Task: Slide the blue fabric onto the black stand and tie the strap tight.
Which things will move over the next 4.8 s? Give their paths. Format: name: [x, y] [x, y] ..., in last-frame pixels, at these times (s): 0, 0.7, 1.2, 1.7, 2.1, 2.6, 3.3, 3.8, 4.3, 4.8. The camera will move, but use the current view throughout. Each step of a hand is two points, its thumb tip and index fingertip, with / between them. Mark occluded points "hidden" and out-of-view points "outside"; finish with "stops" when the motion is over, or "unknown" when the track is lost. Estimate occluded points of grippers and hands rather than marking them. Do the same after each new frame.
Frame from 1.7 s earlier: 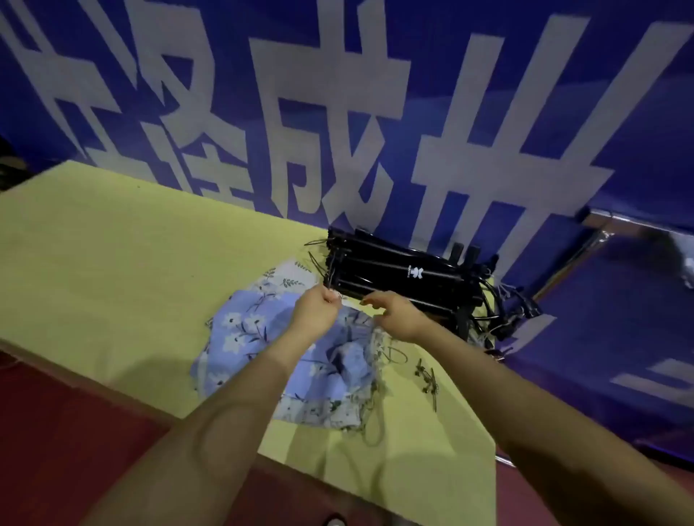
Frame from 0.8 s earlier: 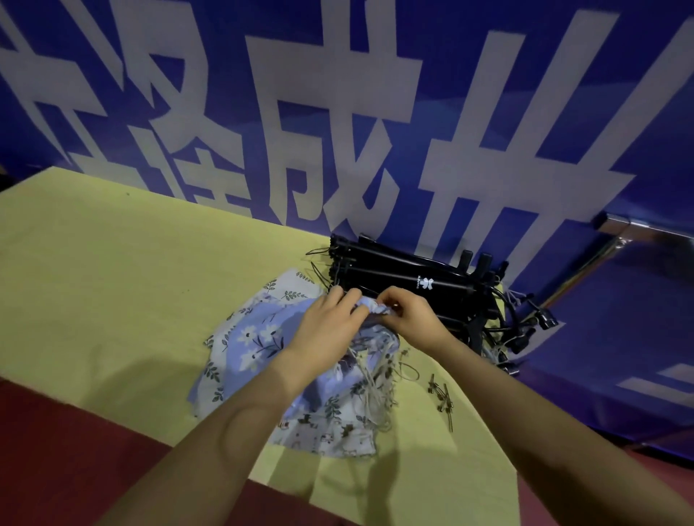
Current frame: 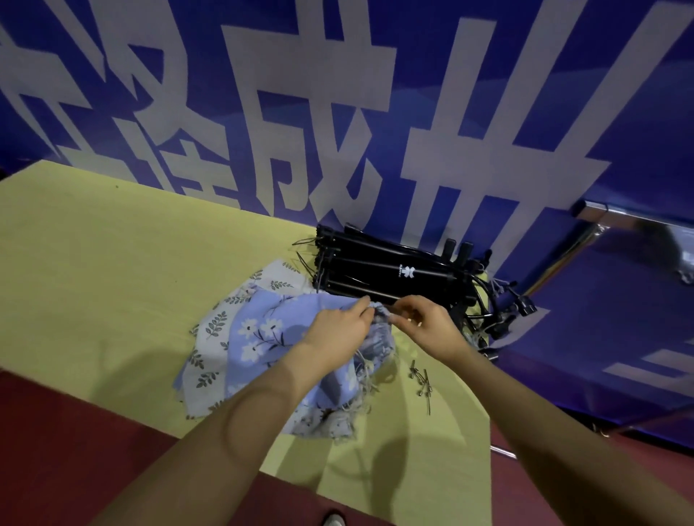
blue floral drawstring bag: [298, 338] [310, 351] [299, 345] [298, 345] [296, 321] [315, 319] [314, 319] [328, 320] [323, 332] [305, 337]
black hand pump stand with white logo: [396, 269] [396, 269] [396, 269] [396, 269] [396, 269] [395, 262] [407, 234] [428, 244] [426, 259] [412, 296]
left hand: [347, 321]/[374, 295] [371, 351]/[383, 316] [350, 336]/[373, 287] [314, 294]/[335, 248] [299, 254]/[312, 218] [327, 253]/[333, 244] [323, 251]/[334, 236] [336, 246]/[341, 219] [348, 252]/[367, 225] [328, 231]/[329, 239]
right hand: [388, 315]/[392, 309] [437, 399]/[437, 408] [391, 336]/[392, 337] [347, 294]/[349, 293] [340, 256]/[337, 252] [391, 272]/[390, 254] [405, 245]/[398, 206] [417, 254]/[424, 221] [410, 267]/[420, 224] [406, 306]/[394, 261]

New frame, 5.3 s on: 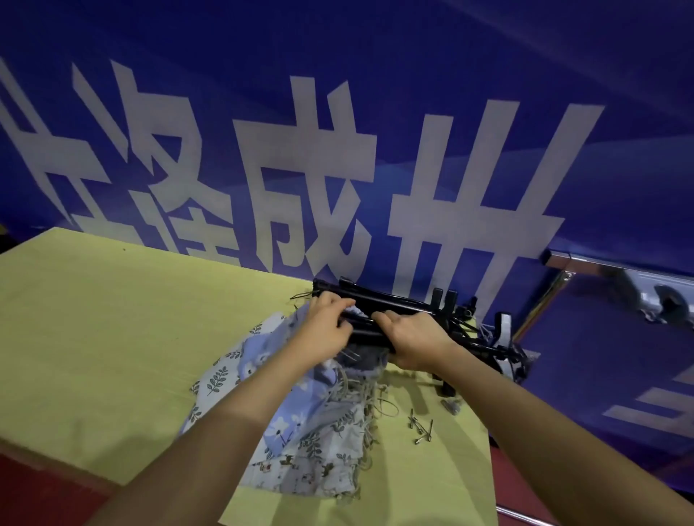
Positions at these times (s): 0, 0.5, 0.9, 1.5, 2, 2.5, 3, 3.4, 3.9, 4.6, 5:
blue floral drawstring bag: [298, 390] [282, 362] [295, 378] [319, 368] [314, 363] [303, 371] [302, 370] [309, 369] [309, 369] [313, 353] [320, 356]
black hand pump stand with white logo: [407, 338] [391, 306] [382, 262] [357, 258] [346, 269] [318, 283] [315, 287] [322, 277] [331, 273] [334, 262] [344, 269]
left hand: [346, 317]/[353, 296] [354, 320]/[338, 298] [350, 294]/[326, 286] [335, 289]/[314, 284] [321, 264]/[309, 223] [330, 260]/[319, 225] [331, 276]/[320, 247] [329, 278]/[321, 257] [338, 276]/[321, 251] [341, 252]/[325, 255] [362, 262]/[354, 248]
right hand: [381, 341]/[368, 305] [373, 323]/[376, 297] [356, 331]/[370, 313] [348, 261]/[349, 256] [334, 288]/[351, 282] [320, 320]/[334, 311] [352, 304]/[359, 313] [365, 304]/[389, 309] [395, 226]/[393, 243] [366, 148]/[365, 183] [365, 137]/[376, 175]

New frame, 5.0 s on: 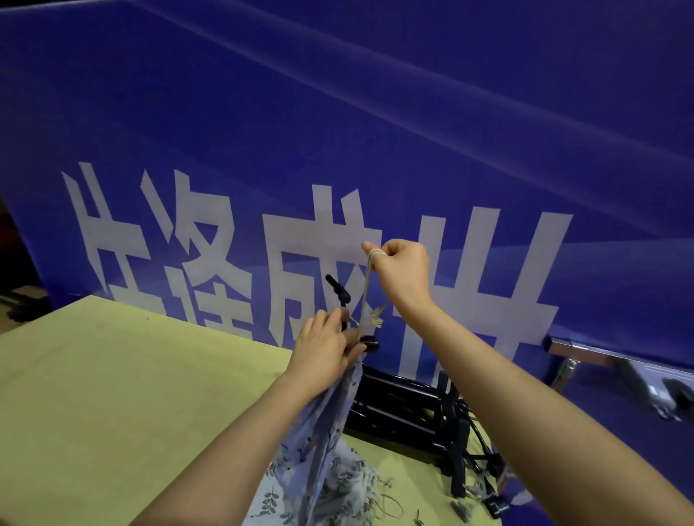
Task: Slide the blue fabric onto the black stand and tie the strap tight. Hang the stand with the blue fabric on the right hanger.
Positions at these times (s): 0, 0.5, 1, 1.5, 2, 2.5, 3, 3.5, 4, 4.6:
blue floral drawstring bag: [320, 434] [322, 440] [352, 432] [446, 501] outside outside outside [580, 522] stops
black hand pump stand with white logo: [347, 347] [339, 338] [344, 329] [444, 365] [595, 502] outside [647, 504] [620, 502] [607, 496] [607, 496]
left hand: [364, 342]/[357, 328] [327, 369]/[328, 352] [340, 322]/[342, 307] [457, 368]/[450, 343] outside/[608, 478] [680, 481]/[688, 500] [661, 427]/[690, 435] [644, 434]/[652, 441] [619, 448]/[626, 455] [422, 457]/[425, 463]
right hand: [367, 237]/[377, 266] [389, 242]/[390, 266] [422, 213]/[422, 246] [596, 229]/[591, 283] outside outside outside [680, 428]/[670, 431] [657, 457]/[654, 466] [459, 462]/[455, 470]

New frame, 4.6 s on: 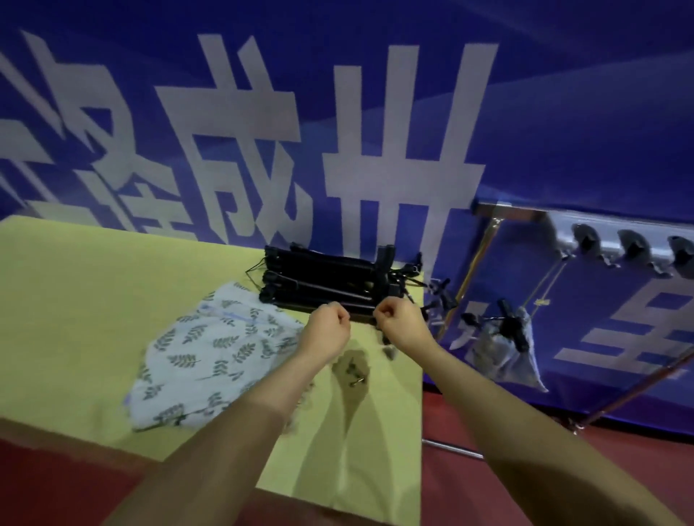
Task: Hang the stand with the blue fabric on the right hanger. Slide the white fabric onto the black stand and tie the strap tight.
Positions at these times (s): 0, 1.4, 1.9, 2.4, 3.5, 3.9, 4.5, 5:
white leaf-print drawstring bag: [211, 358] [219, 356] [215, 348] [227, 352] [229, 356] [228, 347] [230, 346] [224, 354]
left hand: [341, 314]/[345, 319] [248, 330]/[258, 319] [258, 321]/[254, 318] [270, 331]/[294, 311] [283, 333]/[300, 293] [258, 310]/[271, 271] [266, 290]/[267, 259] [289, 282]/[288, 261]
right hand: [375, 314]/[371, 321] [293, 349]/[279, 337] [276, 311]/[271, 314] [327, 324]/[322, 321] [346, 335]/[349, 338] [272, 318]/[280, 318] [302, 280]/[308, 269] [340, 278]/[342, 254]

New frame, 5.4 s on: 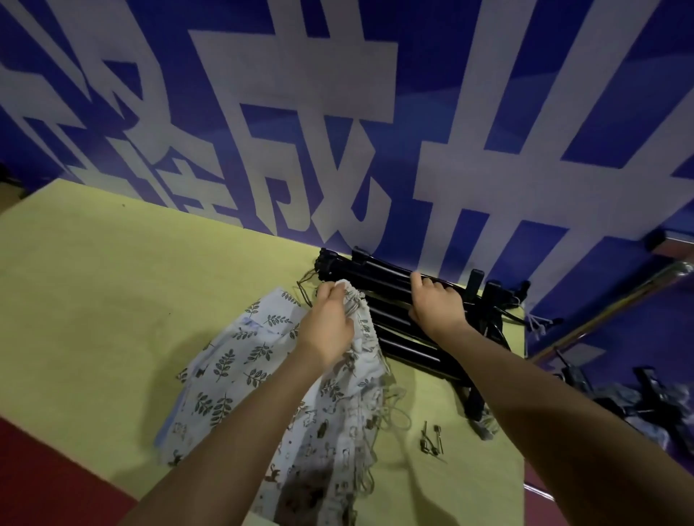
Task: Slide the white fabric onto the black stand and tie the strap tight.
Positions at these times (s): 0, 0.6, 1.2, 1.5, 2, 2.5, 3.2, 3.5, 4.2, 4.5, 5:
white leaf-print drawstring bag: [266, 363] [260, 369] [262, 365] [274, 393] [268, 396] [256, 403] [262, 366] [257, 368] [285, 374] [292, 370] [295, 377]
plain black hand pump stand: [410, 287] [431, 258] [434, 304] [423, 323] [411, 353] [393, 352] [414, 355] [417, 349] [449, 365] [457, 355] [455, 336]
left hand: [343, 314]/[339, 281] [321, 314]/[322, 274] [311, 293]/[322, 277] [319, 317]/[325, 325] [284, 320]/[302, 258] [285, 331]/[317, 275] [378, 369]/[372, 333] [384, 359]/[374, 328] [436, 385]/[411, 366] [440, 377]/[419, 364] [432, 363]/[415, 365]
right hand: [418, 303]/[418, 280] [448, 283]/[446, 252] [447, 330]/[448, 299] [432, 348]/[429, 314] [436, 372]/[425, 324] [414, 370]/[402, 323] [419, 382]/[415, 342] [436, 368]/[448, 337] [530, 384]/[553, 377] [551, 381]/[567, 366] [524, 373]/[529, 358]

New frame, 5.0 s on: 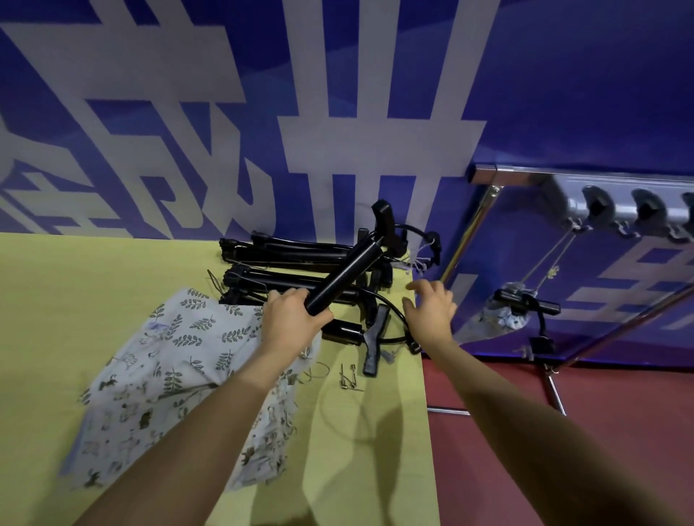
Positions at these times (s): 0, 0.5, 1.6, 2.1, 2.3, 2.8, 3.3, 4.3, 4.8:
white leaf-print drawstring bag: [201, 349] [170, 366] [153, 412] [148, 405] [150, 405] [165, 391] [184, 380] [142, 427] [150, 383]
plain black hand pump stand: [342, 279] [246, 244] [137, 293] [124, 281] [110, 268] [116, 263] [131, 259] [164, 319] [157, 282]
left hand: [328, 306]/[313, 312] [247, 289]/[235, 297] [156, 331]/[139, 330] [147, 321]/[134, 320] [139, 313]/[128, 307] [136, 308]/[127, 311] [148, 304]/[137, 311] [18, 331]/[59, 268] [101, 302]/[66, 248]
right hand: [406, 297]/[409, 286] [259, 327]/[267, 320] [186, 356]/[184, 346] [179, 330]/[176, 327] [170, 338]/[167, 312] [191, 299]/[186, 302] [219, 303]/[214, 288] [140, 335]/[156, 307] [136, 290]/[150, 280]

